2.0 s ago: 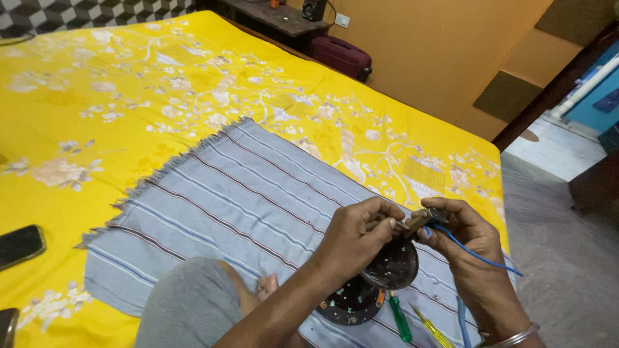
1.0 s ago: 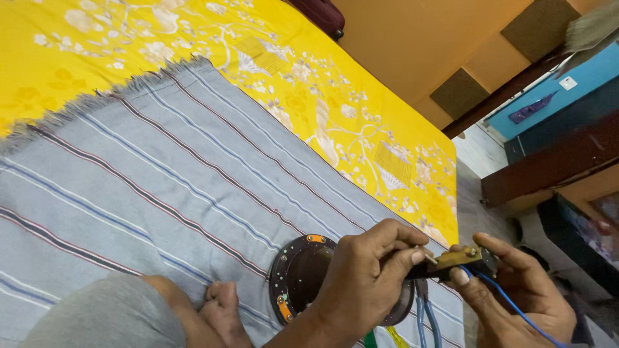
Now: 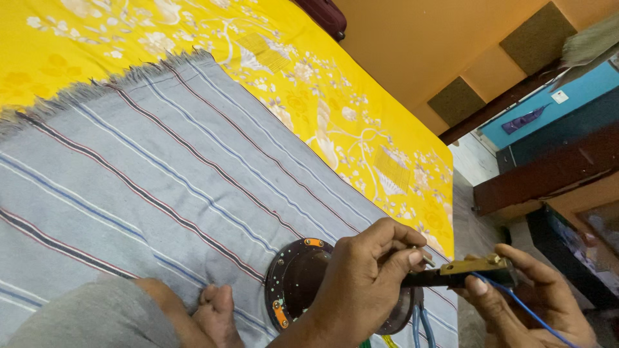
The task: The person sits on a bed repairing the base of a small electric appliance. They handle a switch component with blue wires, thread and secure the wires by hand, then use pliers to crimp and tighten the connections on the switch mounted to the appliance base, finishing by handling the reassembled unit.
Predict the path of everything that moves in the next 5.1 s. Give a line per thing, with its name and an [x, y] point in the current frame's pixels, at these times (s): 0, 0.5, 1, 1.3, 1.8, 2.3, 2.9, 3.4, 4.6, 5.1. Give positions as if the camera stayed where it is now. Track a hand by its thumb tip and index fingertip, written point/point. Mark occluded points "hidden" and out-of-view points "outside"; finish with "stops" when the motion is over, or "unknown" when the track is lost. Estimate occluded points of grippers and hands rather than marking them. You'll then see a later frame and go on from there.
black appliance base with wired switch stem: [455, 276] [448, 276] [447, 279] [445, 278] [446, 284] [446, 286] [446, 285] [444, 291] stops
small metal bolt: [427, 260] [431, 268] [430, 270] [431, 268] [427, 265] [424, 259] [427, 260] [424, 270] [436, 278] [434, 279]
left hand: [415, 254]/[419, 246] [421, 260]/[423, 252] [420, 262]/[424, 253] [425, 260]/[426, 247] [428, 270]/[432, 248] [429, 271]/[434, 246] [430, 271]/[437, 251] [429, 288]/[440, 253] [429, 271]/[442, 258] [433, 272]/[440, 258]
right hand: [479, 279]/[500, 257] [465, 289]/[483, 258] [458, 288]/[478, 260] [458, 289]/[479, 261] [460, 296]/[482, 268] [462, 299]/[484, 276] [465, 295]/[480, 269] [457, 305]/[473, 275] [475, 305]/[492, 278] [471, 304]/[490, 279]

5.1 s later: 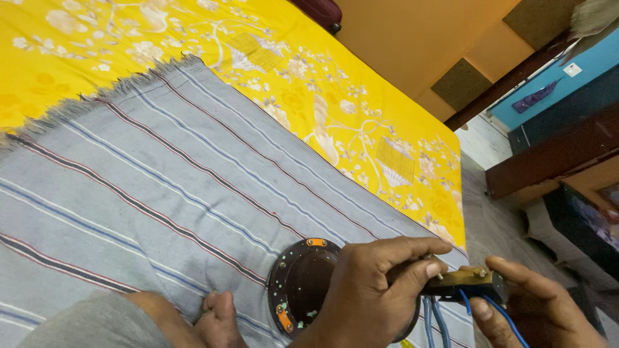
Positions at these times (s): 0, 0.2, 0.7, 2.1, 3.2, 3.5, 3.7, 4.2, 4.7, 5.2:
black appliance base with wired switch stem: [455, 284] [454, 284] [451, 288] [508, 312] [487, 320] [487, 319] [486, 319] [485, 316] stops
small metal bolt: [438, 274] [437, 276] [432, 280] [444, 293] [456, 301] [456, 300] [456, 299] [457, 297] hidden hidden
left hand: [437, 267]/[444, 251] [437, 267]/[444, 251] [429, 273]/[438, 258] [437, 285]/[442, 272] [448, 292]/[446, 279] [447, 292]/[448, 279] [448, 292]/[448, 278] [449, 292]/[449, 279] [453, 289]/[453, 274] [455, 286]/[455, 272]
right hand: [482, 296]/[502, 269] [479, 295]/[499, 264] [475, 298]/[489, 266] [562, 315]/[591, 292] [524, 341]/[527, 302] [521, 341]/[525, 301] [519, 340]/[524, 302] [517, 337]/[525, 299] [522, 335]/[530, 299] [521, 333]/[534, 300]

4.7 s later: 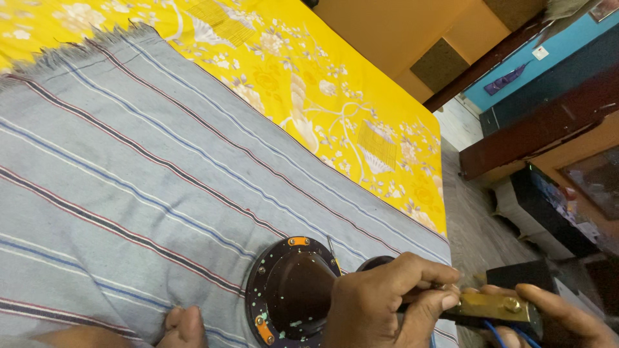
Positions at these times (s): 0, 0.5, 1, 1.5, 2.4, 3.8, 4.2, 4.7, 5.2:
black appliance base with wired switch stem: [476, 309] [478, 310] [477, 310] [474, 311] [478, 310] [476, 316] [476, 319] [472, 315] [462, 312]
small metal bolt: hidden hidden hidden [457, 300] [459, 300] [459, 309] [457, 308] [451, 301] [443, 303]
left hand: [449, 295]/[448, 278] [451, 293]/[450, 276] [449, 292]/[452, 278] [438, 296]/[464, 274] [447, 295]/[453, 283] [446, 303]/[458, 290] [448, 297]/[462, 284] [447, 312]/[463, 287] [431, 311]/[448, 285]
right hand: [503, 323]/[512, 287] [503, 321]/[516, 287] [503, 319]/[514, 288] [501, 321]/[511, 288] [501, 319]/[516, 284] [505, 330]/[515, 292] [506, 340]/[515, 299] [532, 329]/[512, 292] [488, 316]/[500, 276]

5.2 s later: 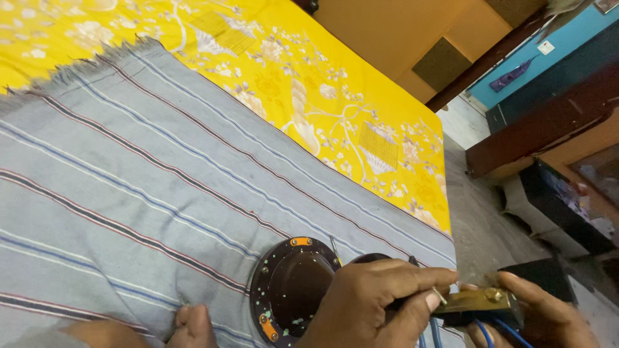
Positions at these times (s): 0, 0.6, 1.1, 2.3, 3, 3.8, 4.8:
black appliance base with wired switch stem: [462, 306] [383, 278] [347, 265] [325, 255] [331, 262] [322, 257] [344, 274]
small metal bolt: [439, 296] [369, 265] hidden hidden hidden hidden hidden
left hand: [428, 304]/[445, 279] [375, 286]/[381, 244] [339, 258]/[343, 216] [305, 240]/[311, 226] [322, 251]/[321, 241] [309, 255]/[317, 234] [357, 272]/[353, 232]
right hand: [491, 312]/[503, 272] [373, 293]/[382, 262] [357, 278]/[367, 249] [339, 270]/[342, 248] [342, 273]/[341, 250] [342, 271]/[347, 246] [371, 290]/[365, 280]

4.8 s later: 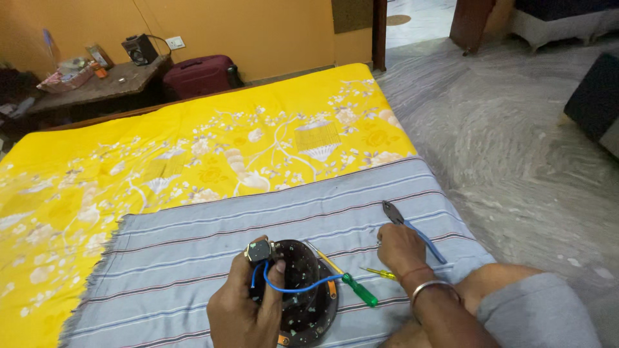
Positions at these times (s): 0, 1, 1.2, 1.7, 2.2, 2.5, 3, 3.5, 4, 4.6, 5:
left hand: [280, 263]/[264, 241] [271, 270]/[265, 250] [271, 272]/[263, 247] [274, 272]/[266, 244] [278, 270]/[271, 255] [280, 268]/[272, 255] [280, 268]/[272, 254] [279, 271]/[271, 255] [278, 270]/[267, 244] [279, 275]/[270, 248] [278, 278]/[270, 246]
right hand: [387, 242]/[381, 238] [285, 265]/[283, 251] [288, 268]/[285, 255] [287, 263]/[286, 254] [287, 263]/[294, 262] [286, 261]/[293, 263] [290, 263]/[291, 258] [287, 260]/[295, 264] [288, 263]/[294, 259] [288, 261]/[292, 261] [287, 259]/[288, 260]

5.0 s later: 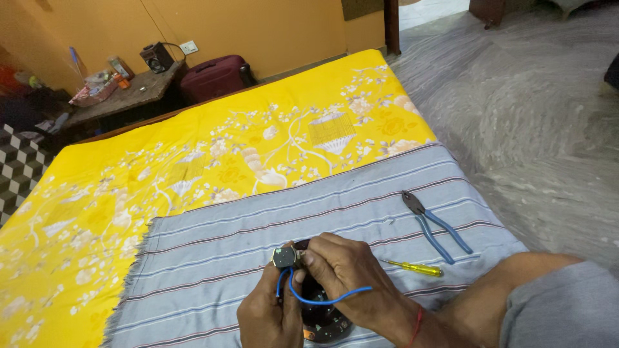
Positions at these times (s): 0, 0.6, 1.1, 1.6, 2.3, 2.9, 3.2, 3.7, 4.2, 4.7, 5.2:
black appliance base with wired switch stem: [287, 267] [286, 266] [285, 266] [279, 265] [272, 261] [270, 262] [273, 262] [270, 264] [276, 259] [291, 269] [293, 272]
left hand: [298, 273]/[288, 243] [299, 271]/[288, 243] [298, 271]/[289, 244] [289, 270]/[284, 241] [279, 270]/[273, 246] [276, 270]/[272, 249] [278, 269]/[274, 248] [275, 269]/[266, 248] [281, 264]/[272, 245] [282, 263]/[269, 235] [279, 247]/[289, 241]
right hand: [305, 255]/[306, 256] [307, 256]/[312, 256] [307, 261]/[312, 257] [299, 263]/[304, 253] [291, 258]/[299, 256] [292, 255]/[300, 255] [294, 255]/[303, 255] [294, 259]/[297, 250] [305, 249]/[312, 248] [428, 233]/[431, 221] [430, 250]/[435, 239]

